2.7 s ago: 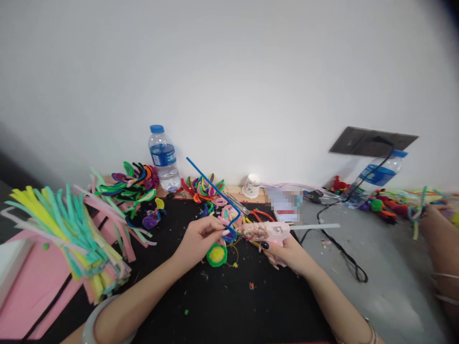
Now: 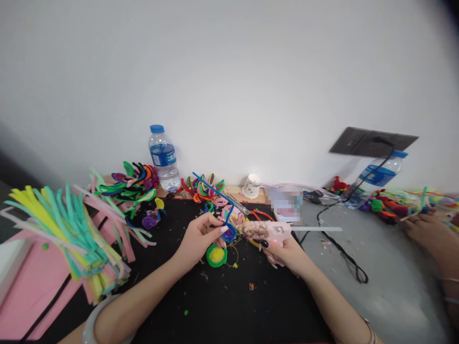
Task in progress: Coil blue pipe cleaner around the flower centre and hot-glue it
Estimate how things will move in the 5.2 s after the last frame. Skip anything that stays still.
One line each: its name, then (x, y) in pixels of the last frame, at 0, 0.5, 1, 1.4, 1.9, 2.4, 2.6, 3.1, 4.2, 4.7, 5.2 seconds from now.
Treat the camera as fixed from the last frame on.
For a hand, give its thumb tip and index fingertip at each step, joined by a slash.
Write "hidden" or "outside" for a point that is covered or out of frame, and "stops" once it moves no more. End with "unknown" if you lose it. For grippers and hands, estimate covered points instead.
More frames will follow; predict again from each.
blue pipe cleaner coiled around a purple flower centre: (229, 232) (232, 238) (233, 240) (233, 240) (233, 241) (233, 240) (233, 240) (233, 240) (233, 242) (230, 234) (230, 236)
pink hot glue gun: (269, 230) (269, 230) (267, 231) (269, 231) (271, 229) (271, 229) (268, 232) (271, 230) (276, 226) (306, 231) (328, 234)
left hand: (229, 228)/(219, 228) (231, 233)/(221, 233) (232, 235)/(222, 234) (233, 235)/(222, 234) (233, 235)/(222, 234) (233, 235)/(223, 234) (233, 236)/(222, 234) (233, 236)/(222, 234) (233, 236)/(223, 235) (228, 230)/(220, 230) (229, 234)/(221, 233)
right hand: (261, 241)/(262, 241) (262, 240)/(255, 232) (260, 242)/(255, 236) (261, 241)/(254, 231) (263, 239)/(256, 232) (262, 239)/(255, 231) (260, 242)/(255, 234) (261, 240)/(253, 231) (267, 236)/(259, 225) unknown

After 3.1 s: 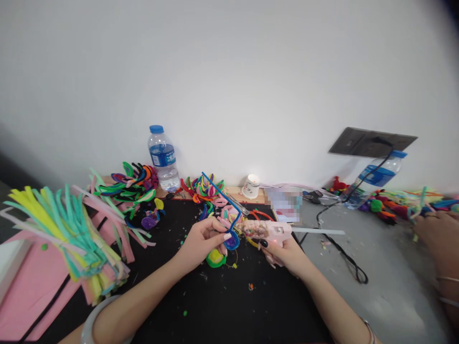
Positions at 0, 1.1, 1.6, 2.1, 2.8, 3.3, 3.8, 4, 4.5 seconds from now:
blue pipe cleaner coiled around a purple flower centre: (232, 241) (232, 242) (229, 234) (230, 236) (233, 242) (232, 237) (229, 234) (229, 232) (226, 229)
pink hot glue gun: (270, 230) (275, 227) (306, 231) (328, 234) (332, 241) stops
left hand: (232, 236)/(222, 235) (233, 237)/(222, 236) (227, 230)/(219, 230) (229, 234)/(221, 233) (233, 242)/(224, 242) (230, 234)/(224, 229) (228, 230)/(225, 222) (226, 228)/(223, 220) (224, 225)/(222, 219)

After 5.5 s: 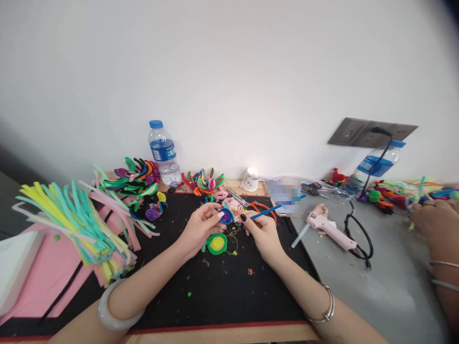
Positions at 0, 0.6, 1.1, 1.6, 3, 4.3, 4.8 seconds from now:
blue pipe cleaner coiled around a purple flower centre: (226, 217) (227, 216) (229, 216) (229, 217) (229, 217) (235, 224) (235, 222)
left hand: (224, 215)/(222, 209) (225, 216)/(222, 209) (226, 216)/(222, 209) (226, 216)/(223, 210) (226, 217)/(223, 210) (230, 226)/(227, 212) (230, 225)/(225, 209)
right hand: (243, 217)/(239, 226) (244, 217)/(239, 223) (241, 218)/(244, 225) (240, 218)/(243, 223) (239, 223)/(237, 223) (235, 228)/(234, 231) (238, 224)/(238, 229)

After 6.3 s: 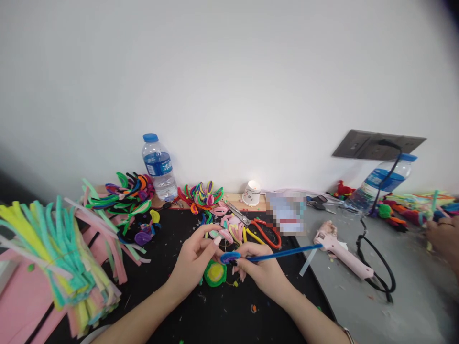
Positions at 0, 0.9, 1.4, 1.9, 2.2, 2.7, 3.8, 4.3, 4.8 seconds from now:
blue pipe cleaner coiled around a purple flower centre: (231, 257) (233, 254) (232, 255) (232, 254) (231, 254) (232, 254) (236, 248) stops
left hand: (219, 239)/(221, 231) (213, 229)/(213, 225) (218, 235)/(214, 238) (211, 230)/(205, 238) (211, 229)/(194, 231) (206, 223)/(206, 233) (220, 238)/(222, 251) (219, 238)/(222, 246) (210, 229)/(203, 241)
right hand: (234, 259)/(235, 265) (235, 256)/(237, 260) (237, 258)/(236, 263) (237, 257)/(236, 261) (236, 257)/(236, 261) (237, 256)/(237, 260) (238, 250)/(241, 255) stops

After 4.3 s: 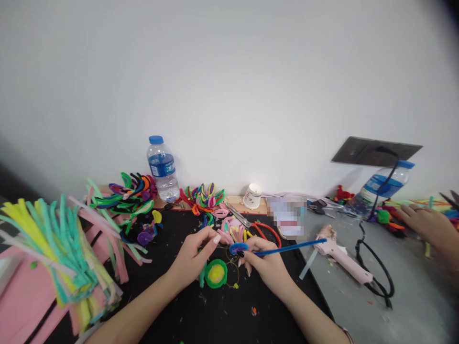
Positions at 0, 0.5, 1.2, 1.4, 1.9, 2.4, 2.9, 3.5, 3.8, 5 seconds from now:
left hand: (221, 239)/(224, 248) (213, 230)/(205, 242) (210, 225)/(202, 236) (214, 231)/(215, 232) (218, 234)/(209, 254) (206, 221)/(207, 230) (209, 225)/(211, 234) (232, 262)/(234, 262) (228, 251)/(223, 263) (207, 225)/(197, 237)

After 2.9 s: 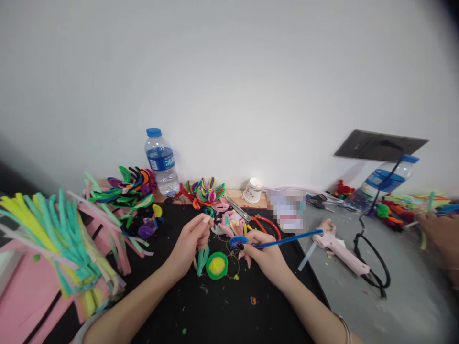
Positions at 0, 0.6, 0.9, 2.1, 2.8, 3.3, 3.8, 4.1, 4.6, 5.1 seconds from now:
left hand: (210, 219)/(212, 228) (233, 255)/(235, 255) (228, 244)/(224, 256) (207, 219)/(197, 231) (221, 235)/(219, 256) (211, 221)/(214, 224) (207, 219)/(204, 232) (218, 230)/(219, 245) (212, 220)/(201, 234) (213, 223)/(204, 237)

